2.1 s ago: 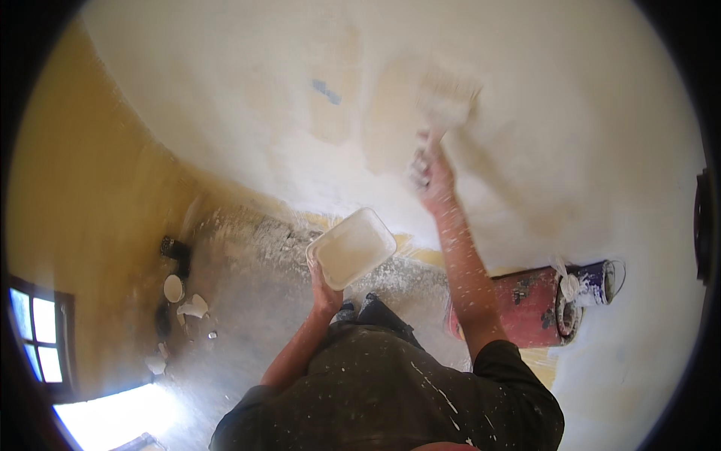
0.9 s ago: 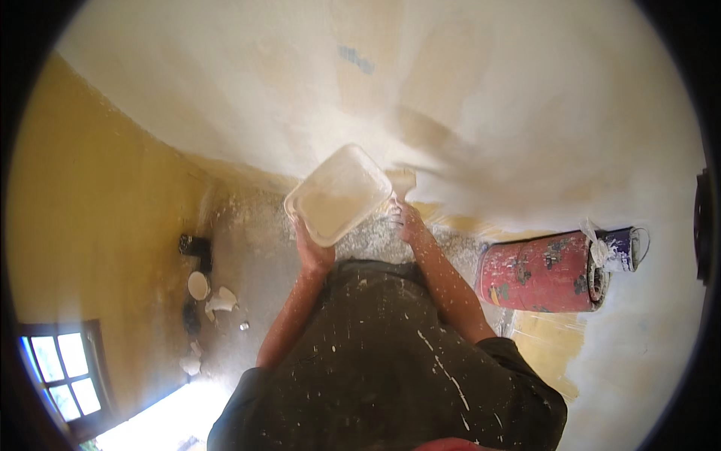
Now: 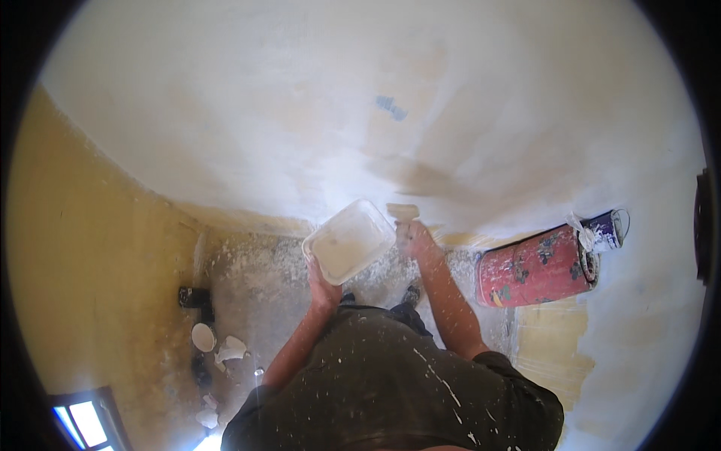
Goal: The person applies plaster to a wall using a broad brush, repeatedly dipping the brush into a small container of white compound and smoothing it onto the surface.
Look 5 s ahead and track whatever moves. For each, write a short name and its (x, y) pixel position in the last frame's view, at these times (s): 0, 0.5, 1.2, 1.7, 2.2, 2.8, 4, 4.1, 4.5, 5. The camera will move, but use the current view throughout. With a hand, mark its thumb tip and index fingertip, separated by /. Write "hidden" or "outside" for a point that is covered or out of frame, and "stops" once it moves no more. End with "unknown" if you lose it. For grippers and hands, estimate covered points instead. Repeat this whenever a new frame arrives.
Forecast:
white rectangular plastic container: (349, 242) (337, 239) (331, 241) (330, 249) (324, 245) (319, 258) (263, 229) (259, 231) (251, 234) (256, 236)
wide plaster-covered paintbrush: (403, 215) (446, 109) (445, 58) (370, 209) (407, 67) (364, 131) (329, 57) (332, 85) (318, 214) (307, 26)
left hand: (314, 257)/(325, 243) (300, 257)/(312, 242) (305, 264)/(305, 248) (310, 270)/(309, 254) (298, 270)/(300, 254) (287, 287)/(295, 267) (244, 248)/(244, 235) (240, 249)/(242, 236) (244, 258)/(232, 241) (224, 252)/(238, 240)
right hand: (403, 212)/(394, 214) (440, 151)/(427, 151) (440, 113)/(416, 109) (367, 212)/(362, 212) (402, 114)/(386, 119) (365, 151)/(360, 155) (341, 100)/(322, 107) (332, 127)/(318, 135) (318, 215)/(313, 219) (302, 92)/(293, 96)

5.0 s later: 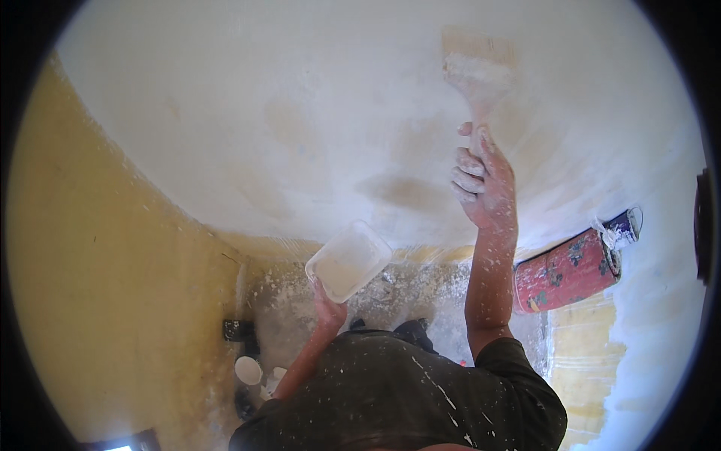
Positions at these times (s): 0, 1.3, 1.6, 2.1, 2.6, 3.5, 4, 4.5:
white rectangular plastic container: (349, 262) (340, 266) (336, 268) (338, 267) (322, 273) (295, 271) (263, 260) (264, 253)
wide plaster-covered paintbrush: (479, 77) (381, 216) (376, 176) (389, 147) (360, 152) (320, 168) (355, 153) (373, 156)
left hand: (315, 280)/(327, 266) (328, 287)/(320, 274) (325, 288)/(317, 275) (310, 289)/(313, 275) (297, 296)/(303, 279) (287, 292)/(281, 279) (263, 284)/(245, 271) (261, 282)/(238, 265)
right hand: (477, 135)/(455, 134) (379, 236)/(376, 238) (376, 187)/(378, 188) (376, 186)/(368, 190) (357, 176)/(360, 178) (324, 188)/(322, 190) (355, 190)/(347, 195) (379, 185)/(373, 187)

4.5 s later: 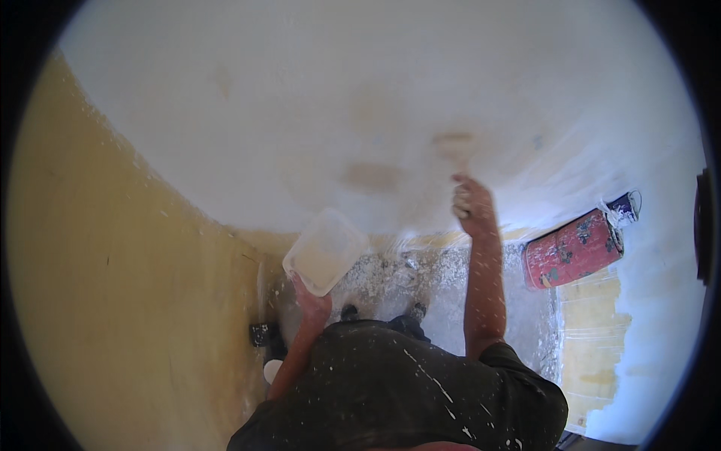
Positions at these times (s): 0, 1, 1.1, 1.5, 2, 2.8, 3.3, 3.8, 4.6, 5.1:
wide plaster-covered paintbrush: (455, 151) (469, 57) (475, 37) (382, 204) (450, 27) (372, 144) (374, 196) (430, 63) (359, 184) (413, 135)
right hand: (463, 179)/(453, 181) (474, 124)/(447, 125) (479, 112)/(450, 114) (385, 230)/(379, 238) (451, 106)/(426, 112) (380, 180)/(375, 182) (376, 221)/(373, 226) (428, 138)/(417, 145) (373, 195)/(369, 196) (399, 194)/(400, 184)

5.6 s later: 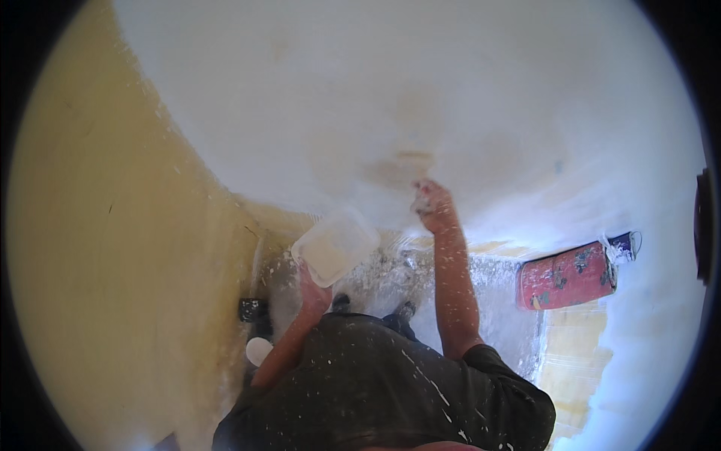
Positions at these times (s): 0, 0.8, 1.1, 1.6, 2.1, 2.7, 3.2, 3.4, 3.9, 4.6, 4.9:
white rectangular plastic container: (336, 246) (334, 244) (336, 246) (322, 233) (285, 213) (267, 220) (272, 225) (261, 231) (264, 232) (260, 223) (263, 217)
wide plaster-covered paintbrush: (415, 166) (391, 219) (456, 77) (372, 212) (394, 36) (336, 171) (341, 122) (325, 190) (310, 60) (339, 184) (328, 187)
left hand: (329, 270)/(312, 252) (330, 273)/(310, 256) (313, 269)/(311, 249) (312, 257)/(296, 241) (272, 236)/(264, 218) (234, 231)/(248, 218) (236, 235)/(251, 224) (241, 251)/(240, 233) (229, 242)/(243, 230) (224, 233)/(237, 221) (226, 222)/(238, 211)
right hand: (421, 189)/(415, 184) (384, 224)/(378, 224) (435, 141)/(420, 146) (370, 225)/(365, 228) (390, 111)/(369, 114) (334, 195)/(332, 189) (328, 175)/(325, 176) (319, 229)/(318, 225) (303, 129)/(296, 139) (323, 227)/(330, 214) (323, 227)/(324, 224)

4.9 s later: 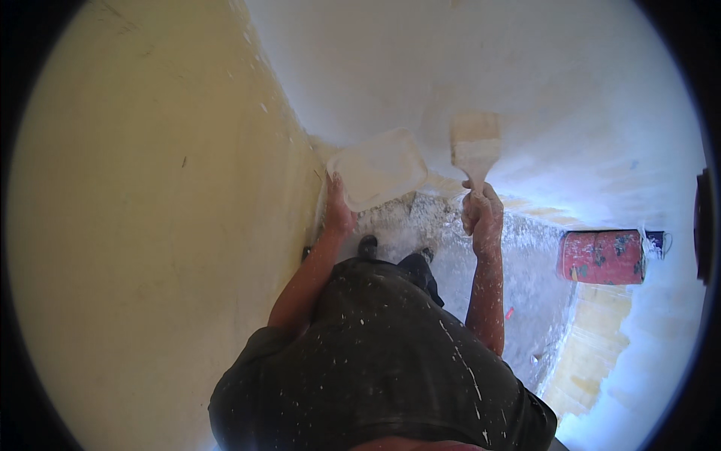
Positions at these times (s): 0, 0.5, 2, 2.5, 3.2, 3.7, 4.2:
white rectangular plastic container: (377, 170) (386, 170) (415, 169) (406, 165) (404, 166) (389, 153) (390, 161)
wide plaster-covered paintbrush: (475, 151) (425, 193) (446, 158) (443, 164) (415, 174) (427, 166) (499, 58)
left hand: (334, 176)/(342, 162) (347, 178)/(352, 161) (382, 183)/(379, 162) (371, 174)/(367, 158) (369, 172)/(364, 159) (350, 165)/(348, 155) (352, 170)/(350, 159)
right hand: (472, 193)/(464, 187) (449, 222)/(454, 203) (471, 163)/(474, 156) (474, 190)/(477, 173) (450, 204)/(436, 185) (440, 196)/(447, 194) (490, 91)/(483, 94)

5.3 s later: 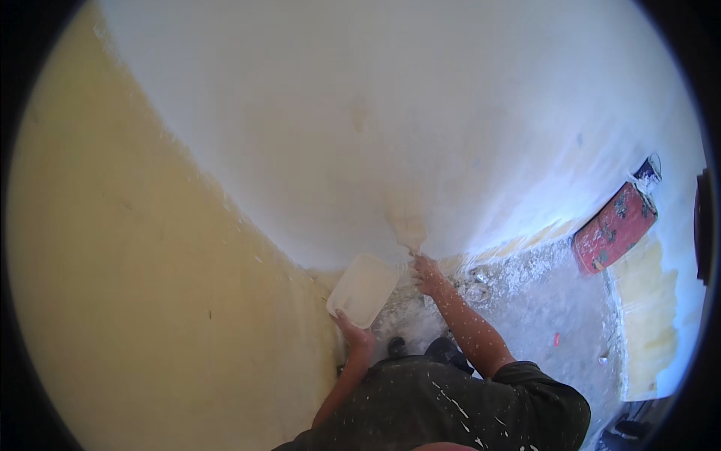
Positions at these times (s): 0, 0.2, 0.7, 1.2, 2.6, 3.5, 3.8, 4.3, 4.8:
white rectangular plastic container: (363, 291) (359, 293) (365, 286) (356, 296) (345, 271) (346, 290) (347, 283) (344, 294) (351, 294)
wide plaster-covered paintbrush: (408, 225) (425, 207) (439, 136) (424, 188) (418, 170) (364, 121) (359, 20) (402, 261) (395, 179)
left hand: (336, 311)/(333, 300) (333, 314)/(330, 302) (335, 312)/(339, 295) (334, 321)/(333, 307) (314, 290)/(319, 275) (318, 311)/(321, 296) stops
right hand: (413, 259)/(410, 251) (432, 217)/(426, 219) (442, 184)/(434, 176) (421, 216)/(419, 206) (424, 195)/(417, 195) (367, 160)/(366, 147) (371, 100)/(366, 84) (401, 275)/(399, 274) (403, 214)/(397, 215)

